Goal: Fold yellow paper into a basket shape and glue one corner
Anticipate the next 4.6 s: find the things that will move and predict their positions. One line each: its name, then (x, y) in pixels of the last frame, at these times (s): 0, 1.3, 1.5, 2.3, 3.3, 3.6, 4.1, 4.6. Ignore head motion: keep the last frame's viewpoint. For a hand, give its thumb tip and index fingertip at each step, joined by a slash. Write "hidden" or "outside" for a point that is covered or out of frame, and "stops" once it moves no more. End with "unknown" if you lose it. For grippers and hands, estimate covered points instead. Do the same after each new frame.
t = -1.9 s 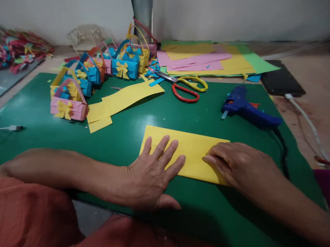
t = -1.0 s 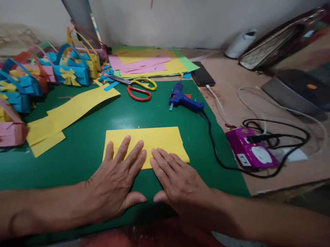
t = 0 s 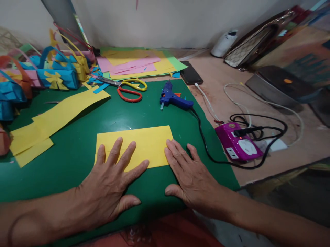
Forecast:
folded yellow paper sheet: (135, 148) (137, 149) (137, 148) (137, 149) (136, 139) stops
left hand: (141, 198)/(149, 163) (102, 190)/(114, 170) (91, 186)/(99, 172) (143, 181)/(154, 154) (138, 167)/(142, 153) (133, 176)/(142, 159) stops
right hand: (161, 186)/(164, 149) (174, 182)/(170, 164) (174, 181)/(169, 164) (184, 166)/(182, 159) (154, 148)/(157, 153) (144, 155)/(158, 157) (161, 151)/(172, 154) (181, 147)/(195, 152)

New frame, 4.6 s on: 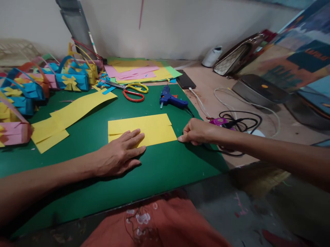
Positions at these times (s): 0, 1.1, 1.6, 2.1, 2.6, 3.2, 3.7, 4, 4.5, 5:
folded yellow paper sheet: (141, 131) (147, 125) (147, 125) (147, 126) (146, 125) (147, 125) (142, 127) (141, 126) (138, 119) (140, 128)
left hand: (139, 160)/(145, 150) (145, 139)/(133, 145) (139, 139)/(127, 144) (122, 138)/(106, 144) (114, 138)/(95, 143) (145, 130)/(147, 117) (121, 119)/(119, 107) (115, 110)/(117, 101) (139, 138)/(135, 138) (142, 150)/(144, 128)
right hand: (179, 139)/(191, 141) (156, 139)/(164, 142) (157, 139)/(164, 142) (158, 138)/(165, 142) (158, 138)/(165, 141) (157, 133)/(154, 129) (160, 128)/(160, 125) (163, 126)/(159, 126) (156, 119)/(152, 122) (160, 114)/(157, 116)

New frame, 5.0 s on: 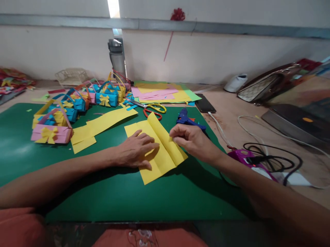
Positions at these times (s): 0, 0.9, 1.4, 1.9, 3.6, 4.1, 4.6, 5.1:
folded yellow paper sheet: (155, 148) (164, 160) (157, 156) (157, 152) (162, 147) (159, 149) (156, 149) (157, 154)
left hand: (153, 169)/(158, 148) (147, 163)/(142, 168) (131, 156)/(132, 160) (129, 159)/(132, 160) (133, 149)/(126, 159) (131, 150)/(125, 149) (133, 151)/(134, 143) (161, 176)/(159, 150)
right hand: (175, 138)/(171, 139) (191, 159)/(181, 161) (186, 158)/(176, 160) (189, 162)/(186, 166) (179, 154)/(177, 147) (176, 142)/(176, 131) (173, 143)/(170, 131) (174, 149)/(168, 138)

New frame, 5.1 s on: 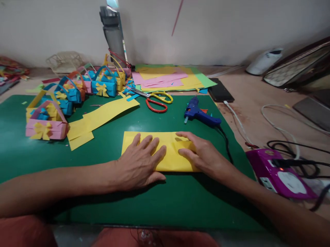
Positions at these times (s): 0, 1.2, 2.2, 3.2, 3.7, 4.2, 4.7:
right hand: (181, 146)/(174, 134) (178, 138)/(182, 142) (175, 142)/(180, 144) (175, 143)/(186, 152) (176, 142)/(191, 153) unknown

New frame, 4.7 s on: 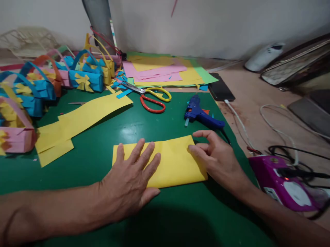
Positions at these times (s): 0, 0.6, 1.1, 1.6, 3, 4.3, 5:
right hand: (187, 143)/(190, 139) (188, 151)/(190, 161) (190, 153)/(192, 163) (190, 152)/(192, 163) (190, 152)/(183, 144) (190, 150)/(185, 143) (190, 154)/(177, 148)

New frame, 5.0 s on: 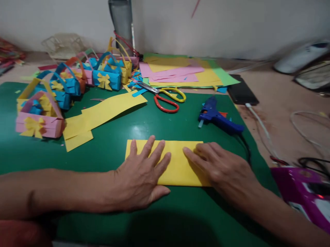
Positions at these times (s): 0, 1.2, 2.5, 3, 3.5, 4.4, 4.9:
left hand: (171, 189)/(170, 155) (174, 211)/(179, 172) (157, 234)/(169, 183) (111, 193)/(125, 182) (157, 209)/(160, 194) (164, 222)/(178, 192) (164, 201)/(177, 191)
right hand: (205, 156)/(190, 150) (201, 189)/(187, 175) (232, 204)/(212, 182) (231, 203)/(211, 182) (199, 195)/(184, 186) (223, 202)/(197, 192) (253, 206)/(220, 194)

